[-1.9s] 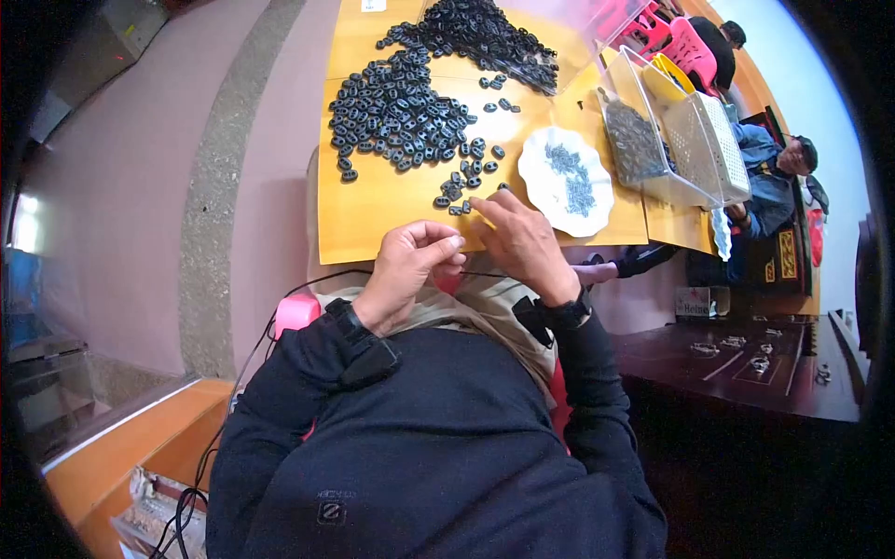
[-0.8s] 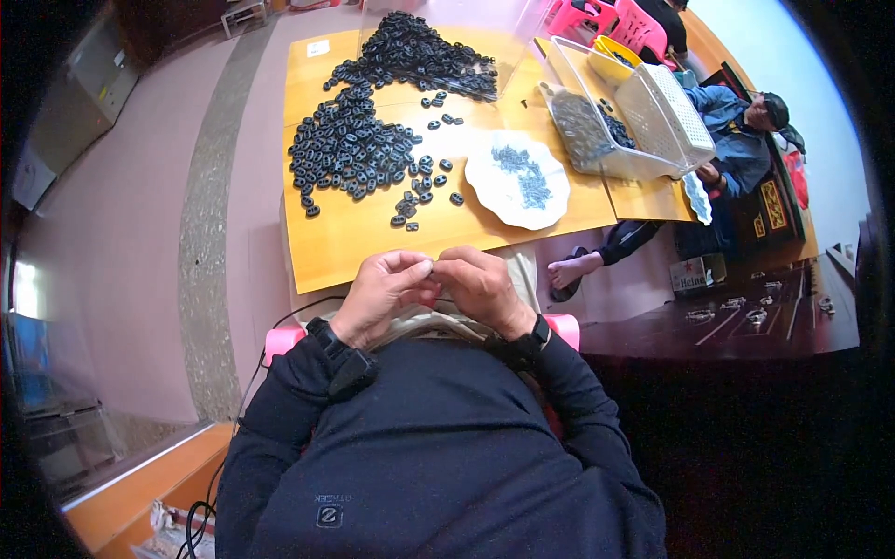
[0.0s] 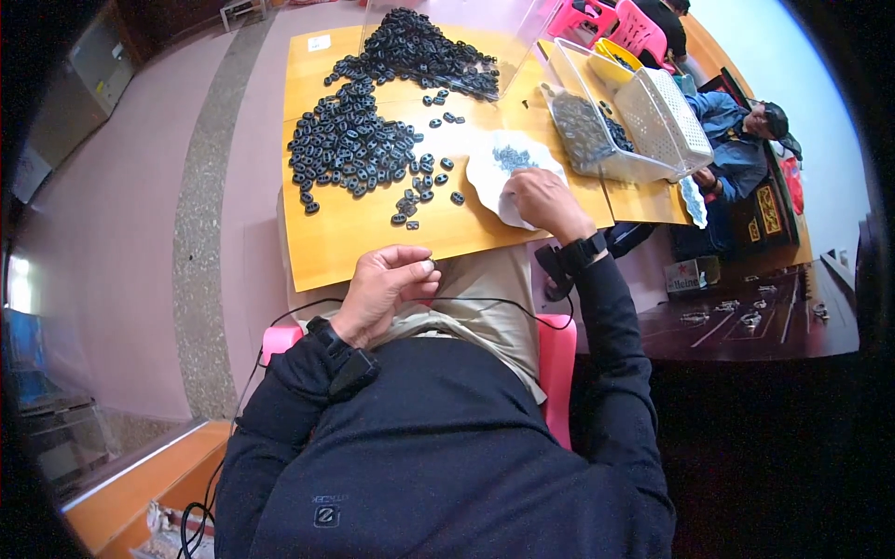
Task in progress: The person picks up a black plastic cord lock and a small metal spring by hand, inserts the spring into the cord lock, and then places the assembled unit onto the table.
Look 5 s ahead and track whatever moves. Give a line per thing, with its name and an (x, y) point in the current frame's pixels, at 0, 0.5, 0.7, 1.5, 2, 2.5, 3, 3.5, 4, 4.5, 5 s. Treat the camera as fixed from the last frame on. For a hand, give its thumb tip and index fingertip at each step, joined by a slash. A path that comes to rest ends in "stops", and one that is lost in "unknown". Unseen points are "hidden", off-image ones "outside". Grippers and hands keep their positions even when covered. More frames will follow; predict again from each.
small metal spring: hidden hidden hidden (519, 184) (506, 202) (442, 260) (441, 258) (440, 256) (439, 255) (443, 259) hidden
right hand: (523, 194)/(511, 191) (518, 193)/(515, 195) (521, 188)/(517, 187) (519, 187)/(524, 186) (508, 206)/(505, 205) (448, 262)/(450, 260) stops

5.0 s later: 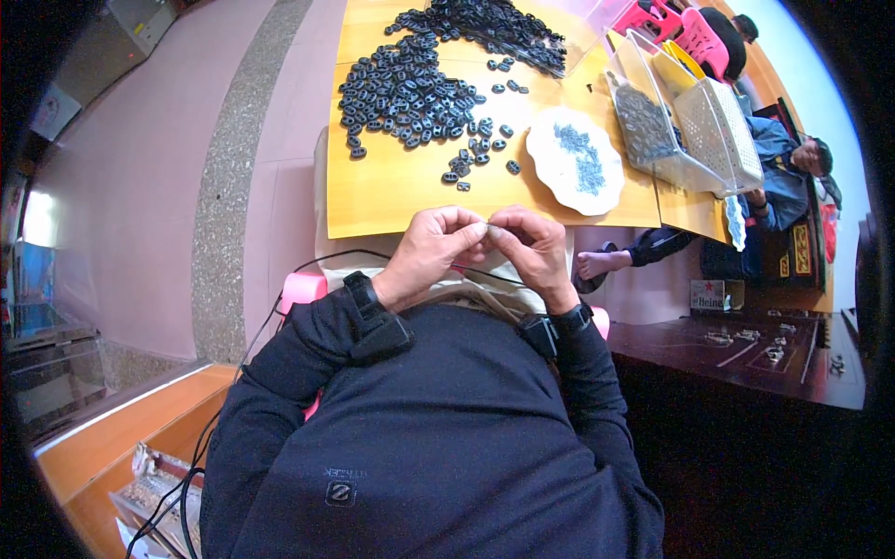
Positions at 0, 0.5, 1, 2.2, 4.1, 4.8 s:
left hand: (479, 224)/(487, 231) (485, 241)/(492, 250) (483, 229)/(490, 240) stops
right hand: (494, 231)/(492, 226) (499, 244)/(493, 240) (495, 237)/(495, 227) (490, 252)/(493, 239) (499, 237)/(497, 230) (498, 245)/(501, 241)

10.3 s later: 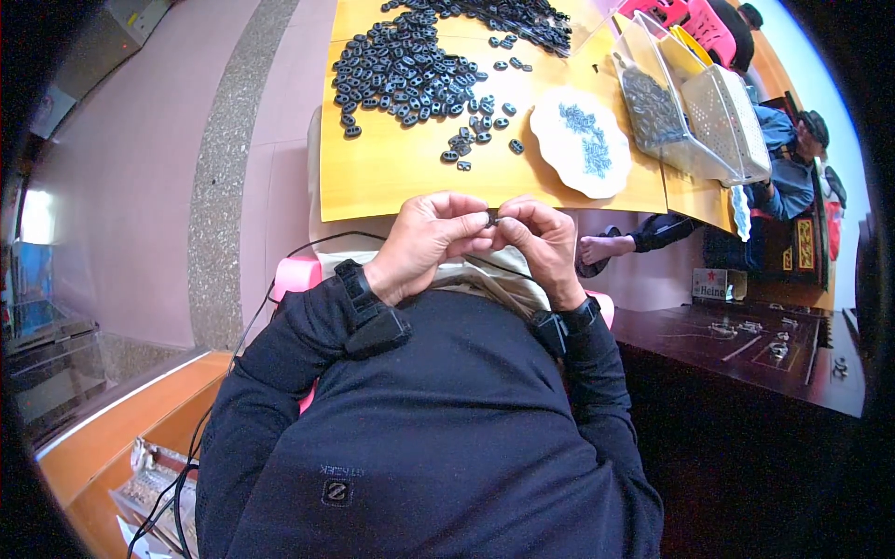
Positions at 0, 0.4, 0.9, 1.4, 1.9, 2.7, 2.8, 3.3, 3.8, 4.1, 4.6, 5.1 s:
small black cord lock plunger: (492, 217) (493, 218) (491, 217) (490, 218) (489, 218) (493, 218) (494, 216) (492, 217) (490, 216) (492, 214) (460, 187) (426, 161)
right hand: (505, 221)/(500, 216) (504, 219)/(499, 217) (500, 220)/(496, 217) (499, 219)/(496, 219) (497, 223)/(495, 221) (507, 215)/(498, 216) (509, 213)/(499, 213) (504, 216)/(498, 217) (499, 218)/(492, 217) (502, 214)/(496, 212) (490, 188)/(488, 179) (479, 168)/(474, 153)

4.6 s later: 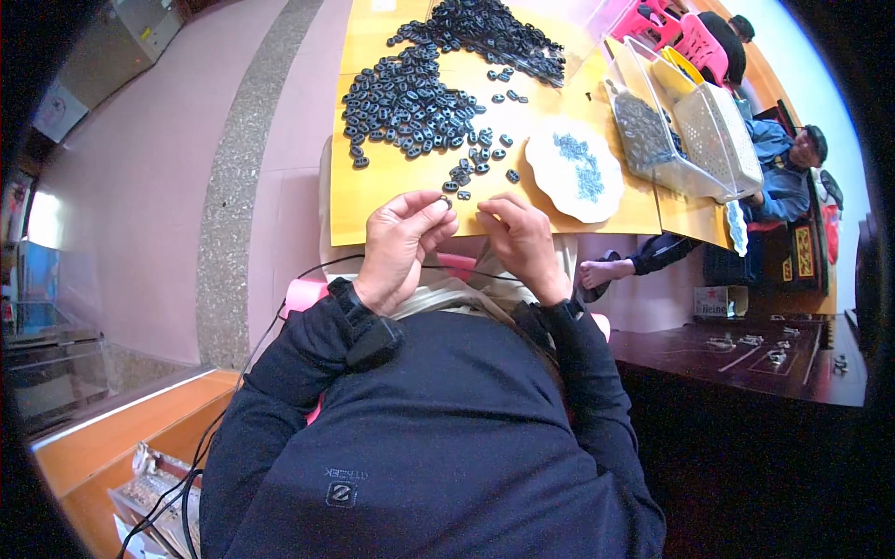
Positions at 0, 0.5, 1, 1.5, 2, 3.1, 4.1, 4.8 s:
black oval cord lock housing: (450, 186) (450, 186) (452, 189) (460, 179) (455, 205) (471, 212) (473, 210) (468, 216)
small black cord lock plunger: (460, 216) (429, 191) (427, 190) (433, 192) (444, 200) (456, 210) (463, 217) (465, 221)
right hand: (489, 216)/(487, 208) (478, 197)/(474, 184) (458, 196)/(460, 183) (469, 185)/(470, 175) (461, 214)/(463, 201) (469, 222)/(466, 201) (475, 221)/(469, 198) (474, 226)/(464, 204)

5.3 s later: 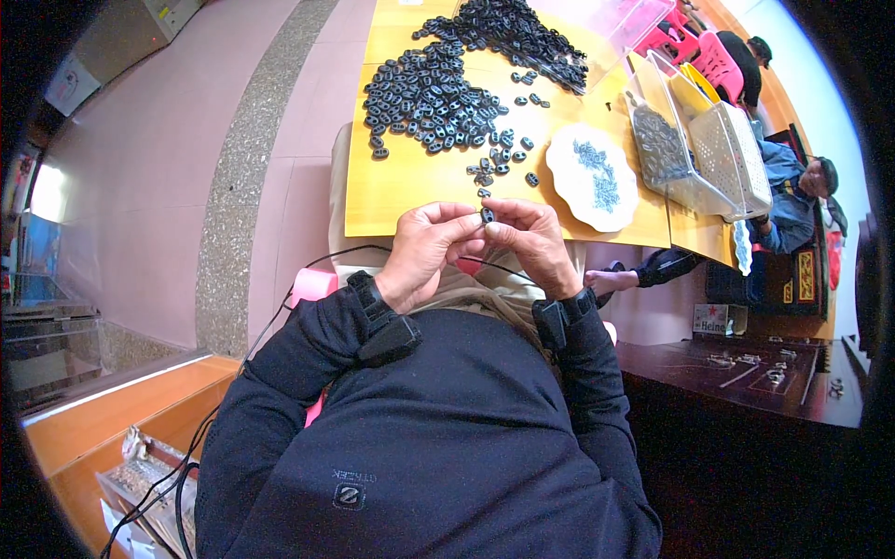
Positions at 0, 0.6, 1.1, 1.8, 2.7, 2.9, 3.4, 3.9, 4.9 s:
left hand: (471, 216)/(473, 213) (478, 220)/(480, 217) (482, 224)/(485, 224) (473, 218)/(477, 217) (472, 223)/(470, 218) (472, 222)/(470, 217) (471, 218)/(469, 220) (448, 195)/(444, 194) (454, 203)/(450, 202)
right hand: (490, 228)/(483, 203) (494, 233)/(489, 208) (495, 238)/(489, 214) (477, 235)/(479, 210) (479, 240)/(481, 215) (482, 239)/(483, 215) (655, 170)/(663, 157) (568, 194)/(566, 180) (484, 246)/(490, 236)

